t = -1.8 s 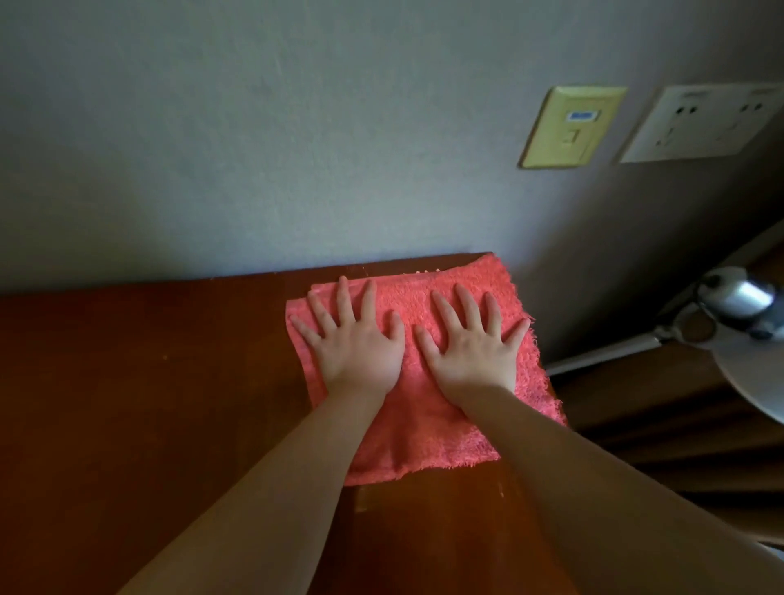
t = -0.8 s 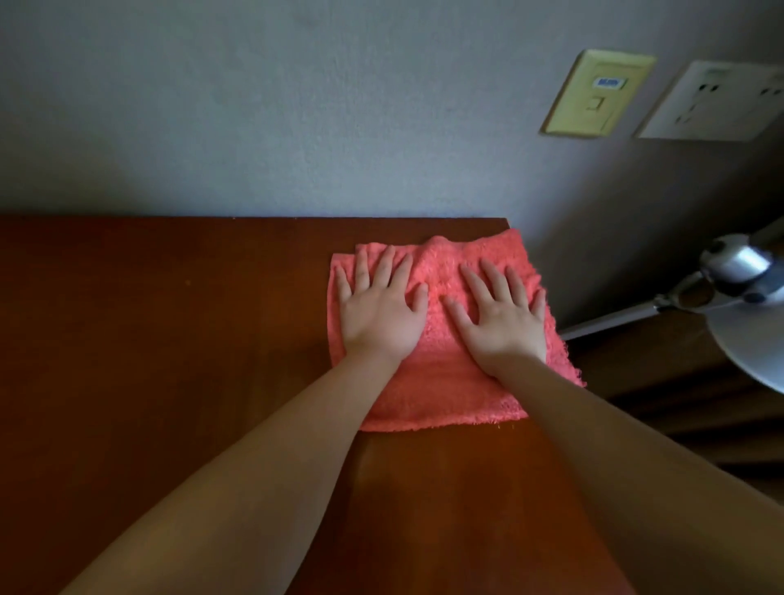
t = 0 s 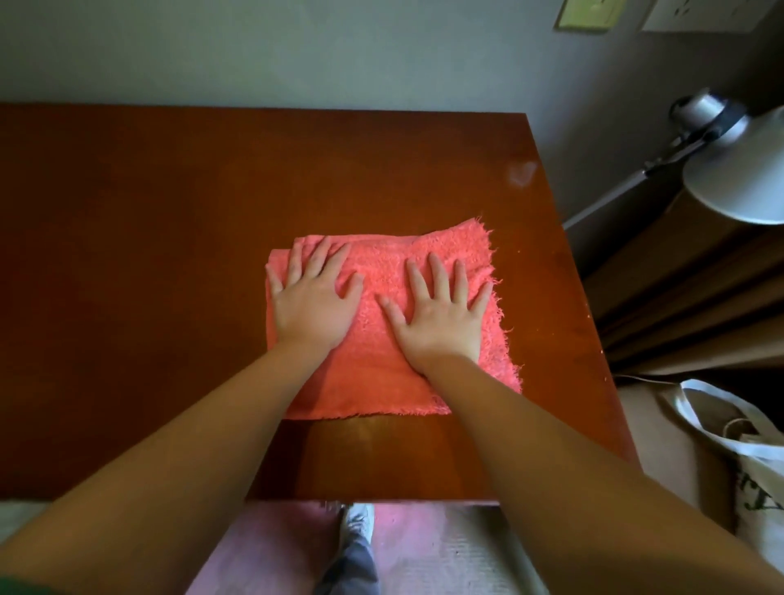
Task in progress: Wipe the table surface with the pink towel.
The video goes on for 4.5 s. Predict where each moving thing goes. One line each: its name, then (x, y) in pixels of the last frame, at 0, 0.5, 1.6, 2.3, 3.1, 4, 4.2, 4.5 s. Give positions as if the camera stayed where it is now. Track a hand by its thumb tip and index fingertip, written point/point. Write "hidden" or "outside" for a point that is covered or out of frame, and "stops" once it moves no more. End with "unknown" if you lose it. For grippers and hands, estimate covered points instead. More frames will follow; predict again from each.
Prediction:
pink towel: (382, 326) (418, 427) outside outside outside (355, 430) (346, 340) (349, 273)
left hand: (356, 270)/(343, 236) (391, 405)/(364, 359) outside outside/(319, 581) outside/(275, 570) (204, 109)/(42, 122) (236, 42)/(128, 43) (277, 10)/(227, 37)
right hand: (384, 293)/(411, 253) (428, 431)/(446, 367) outside outside outside (565, 130)/(655, 129) (504, 56)/(562, 33) (470, 28)/(516, 13)

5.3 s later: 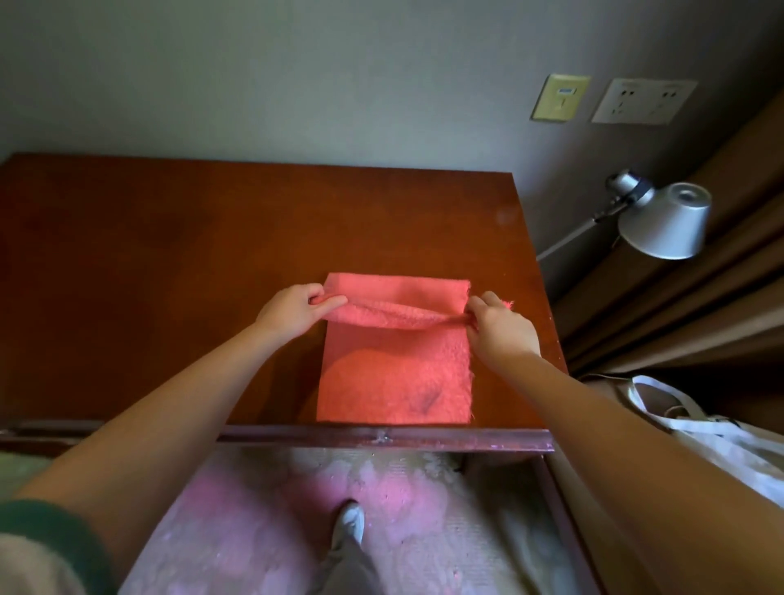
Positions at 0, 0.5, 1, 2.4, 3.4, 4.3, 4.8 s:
pink towel: (397, 350) (400, 356) (393, 358) (358, 212) (469, 212) (487, 278) (500, 348)
left hand: (343, 297)/(320, 314) (334, 386)/(316, 393) (378, 320)/(365, 301) (348, 177)/(325, 160) (462, 172)/(444, 173) (496, 241)/(493, 218) (510, 310)/(504, 280)
right hand: (473, 322)/(467, 308) (450, 424)/(459, 396) (394, 323)/(409, 295) (355, 176)/(360, 162) (470, 174)/(469, 167) (502, 245)/(506, 227) (513, 314)/(519, 292)

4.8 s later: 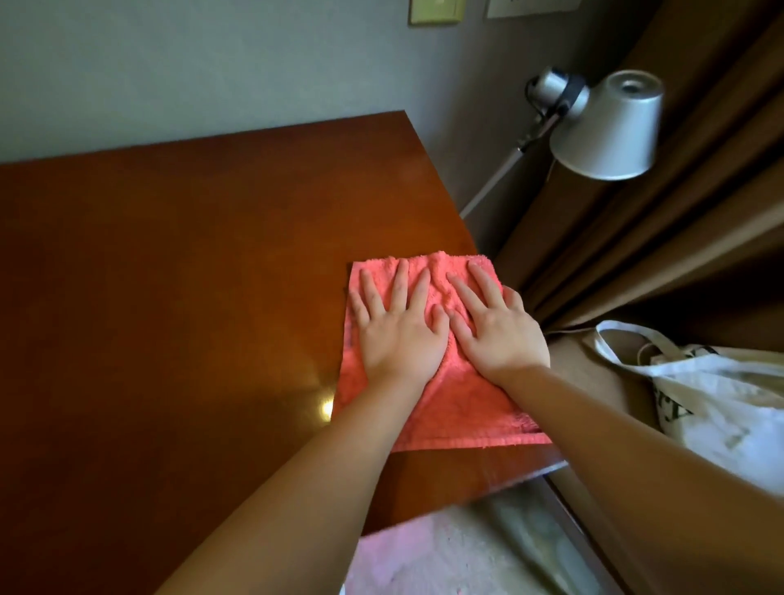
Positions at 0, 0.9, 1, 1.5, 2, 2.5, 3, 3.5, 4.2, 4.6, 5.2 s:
pink towel: (441, 358) (305, 517) (240, 540) outside (1, 508) (134, 371) (170, 250) (178, 199) (104, 274) (24, 356) outside
left hand: (441, 301)/(423, 258) (285, 511)/(265, 453) (216, 538)/(197, 481) outside outside (106, 309)/(102, 271) (153, 202)/(131, 168) (140, 147)/(125, 145) (58, 232)/(31, 205) outside outside
right hand: (447, 306)/(449, 270) (291, 550)/(315, 436) (220, 583)/(242, 458) outside outside (120, 312)/(160, 263) (156, 197)/(162, 169) (155, 150)/(168, 139) (86, 229)/(110, 194) (6, 308)/(45, 262) outside

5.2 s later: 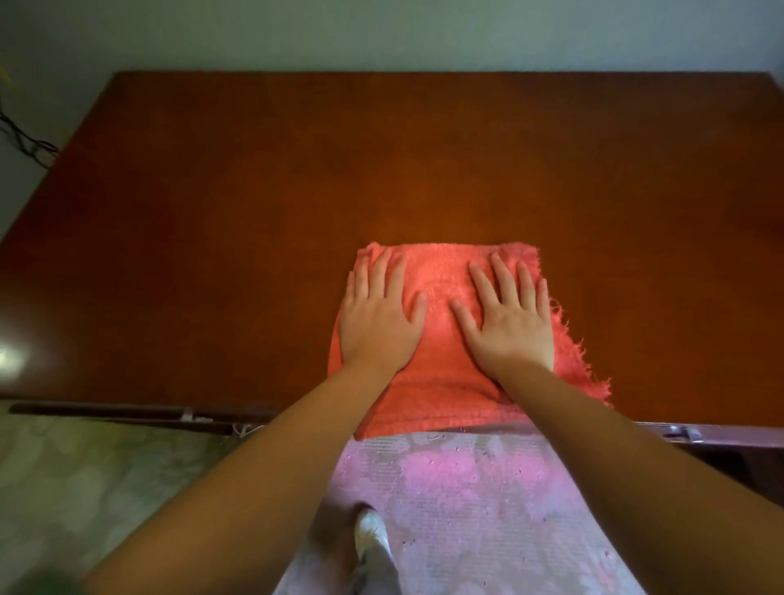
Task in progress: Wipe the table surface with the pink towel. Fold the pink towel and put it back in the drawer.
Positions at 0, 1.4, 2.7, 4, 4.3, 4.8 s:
pink towel: (443, 341) (186, 548) outside outside outside outside
wooden drawer with metal handle: (190, 415) (193, 417) (151, 555) (138, 584) stops
left hand: (418, 294)/(397, 258) (181, 458)/(195, 406) outside/(178, 562) outside outside outside
right hand: (456, 299)/(473, 260) (293, 459)/(269, 436) outside/(213, 548) outside (11, 466)/(17, 446) (21, 432)/(43, 411)

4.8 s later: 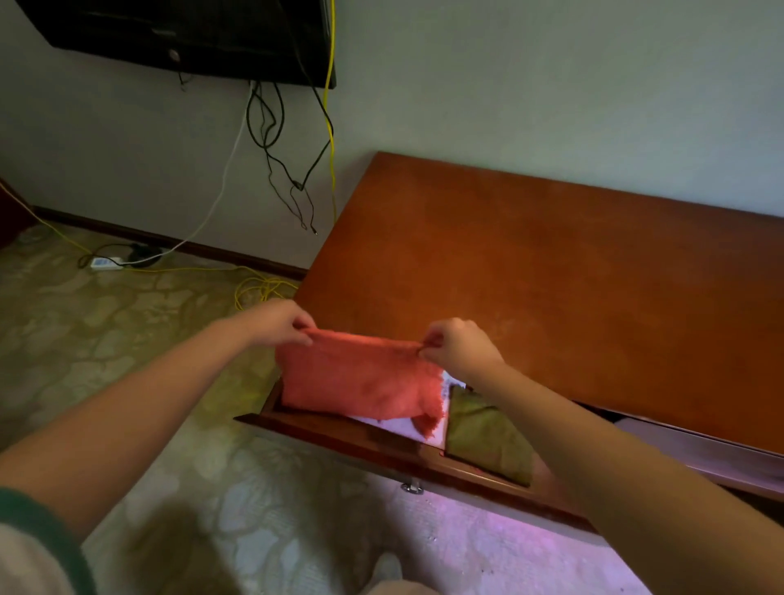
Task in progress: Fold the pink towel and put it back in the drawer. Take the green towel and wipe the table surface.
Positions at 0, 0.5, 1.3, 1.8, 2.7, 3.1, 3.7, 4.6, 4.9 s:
pink towel: (361, 378) (365, 356) (382, 391) (377, 392) (377, 392) (377, 392) (377, 392) hidden hidden
green towel: (488, 436) (488, 436) (488, 436) (489, 446) (439, 314) (445, 320) (445, 320) (444, 314) (428, 316)
wooden drawer with metal handle: (413, 476) (413, 476) (413, 476) (413, 476) (413, 476) (413, 476) (420, 452) (436, 380) (436, 380)
left hand: (311, 343)/(315, 342) (300, 338)/(308, 335) (364, 371)/(378, 355) (479, 416)/(474, 401) (403, 326)/(406, 307) (439, 440)/(440, 397) (418, 452)/(444, 371) (443, 293)/(435, 267) (431, 299)/(423, 272)
right hand: (422, 351)/(421, 345) (422, 351)/(422, 349) (459, 399)/(450, 388) (501, 425)/(501, 414) (454, 340)/(460, 318) (454, 430)/(459, 391) (473, 459)/(457, 387) (457, 312)/(452, 284) (433, 301)/(434, 288)

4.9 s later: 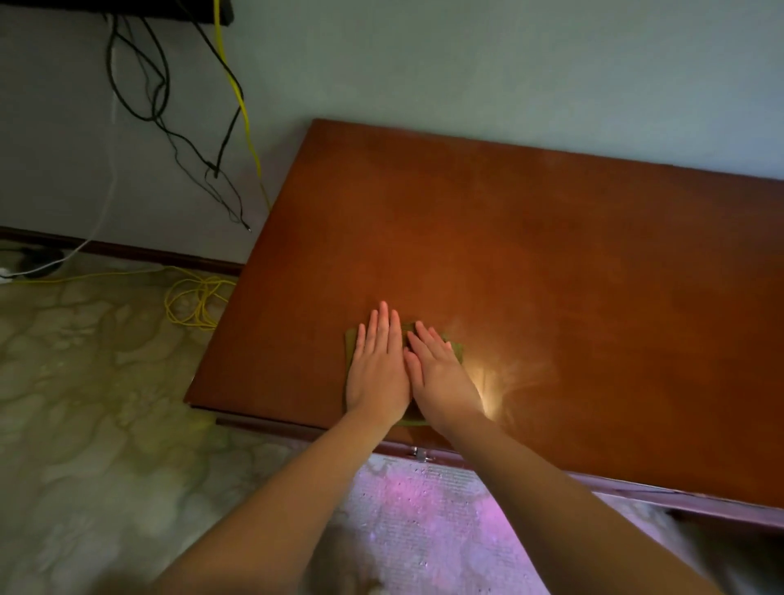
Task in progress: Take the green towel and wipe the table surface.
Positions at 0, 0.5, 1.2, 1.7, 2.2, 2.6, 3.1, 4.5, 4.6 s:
green towel: (404, 374) (270, 374) (256, 313) (286, 235) (306, 184) (325, 148) (353, 134) (356, 227) (355, 240)
left hand: (406, 341)/(391, 301) (266, 345)/(234, 314) (251, 292)/(217, 266) (276, 223)/(254, 210) (295, 174)/(282, 186) (316, 146)/(307, 141) (347, 123)/(344, 137) (357, 213)/(350, 190) (356, 225)/(349, 201)
right hand: (408, 349)/(408, 322) (275, 371)/(285, 327) (260, 307)/(266, 272) (289, 228)/(288, 207) (306, 177)/(305, 154) (326, 141)/(326, 122) (355, 129)/(359, 115) (358, 223)/(365, 200) (356, 235)/(363, 211)

